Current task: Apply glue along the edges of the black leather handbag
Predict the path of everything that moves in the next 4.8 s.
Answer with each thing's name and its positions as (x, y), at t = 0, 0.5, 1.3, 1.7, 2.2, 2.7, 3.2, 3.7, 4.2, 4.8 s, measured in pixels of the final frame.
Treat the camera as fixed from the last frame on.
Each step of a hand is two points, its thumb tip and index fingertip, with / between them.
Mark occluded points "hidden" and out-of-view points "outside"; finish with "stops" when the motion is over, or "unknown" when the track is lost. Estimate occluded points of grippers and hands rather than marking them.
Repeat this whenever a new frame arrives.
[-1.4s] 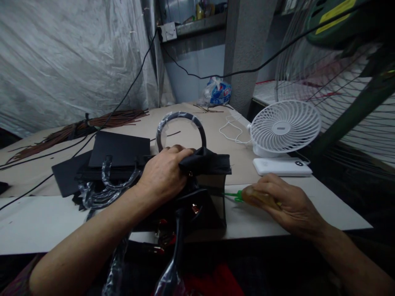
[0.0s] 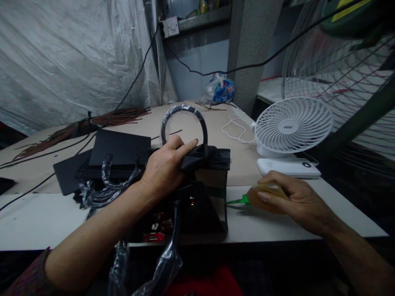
black leather handbag: (182, 197) (181, 197) (182, 200) (182, 202) (181, 203) (182, 207) (182, 208) stops
amber glue bottle with green nozzle: (265, 197) (262, 198) (263, 203) (266, 209) (264, 201) (265, 213) (262, 202) (262, 197) (265, 205) (266, 212)
left hand: (186, 161)/(196, 143) (182, 163)/(192, 150) (179, 166)/(191, 154) (181, 169)/(190, 157) (179, 174)/(189, 161) (182, 177)/(190, 163) (184, 179)/(190, 166) (183, 177)/(190, 165) (186, 178)/(191, 165) (188, 180)/(192, 168)
right hand: (256, 191)/(257, 189) (258, 197)/(258, 193) (257, 200)/(258, 196) (259, 207)/(257, 205) (261, 205)/(254, 199) (263, 212)/(256, 208) (258, 204)/(255, 200) (258, 201)/(257, 195) (259, 204)/(258, 200) (261, 212)/(262, 209)

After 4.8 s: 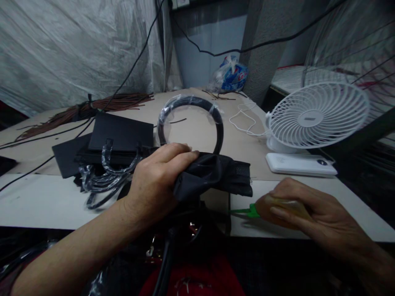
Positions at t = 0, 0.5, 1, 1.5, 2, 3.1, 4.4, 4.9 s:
black leather handbag: (186, 202) (187, 205) (187, 207) (186, 209) (187, 213) (189, 222) (187, 233) (189, 234)
amber glue bottle with green nozzle: (276, 210) (277, 210) (278, 213) (278, 222) (284, 223) (289, 223) (294, 234) (301, 235)
left hand: (194, 171)/(199, 157) (196, 177)/(199, 161) (195, 181)/(199, 164) (196, 183)/(200, 165) (196, 184)/(202, 168) (190, 199)/(199, 182) (196, 206)/(201, 189) (199, 208)/(204, 192)
right hand: (272, 210)/(271, 206) (268, 207)/(268, 203) (272, 210)/(271, 206) (273, 220)/(269, 215) (274, 220)/(270, 209) (281, 218)/(280, 209) (284, 230)/(285, 220) (286, 229)/(288, 216)

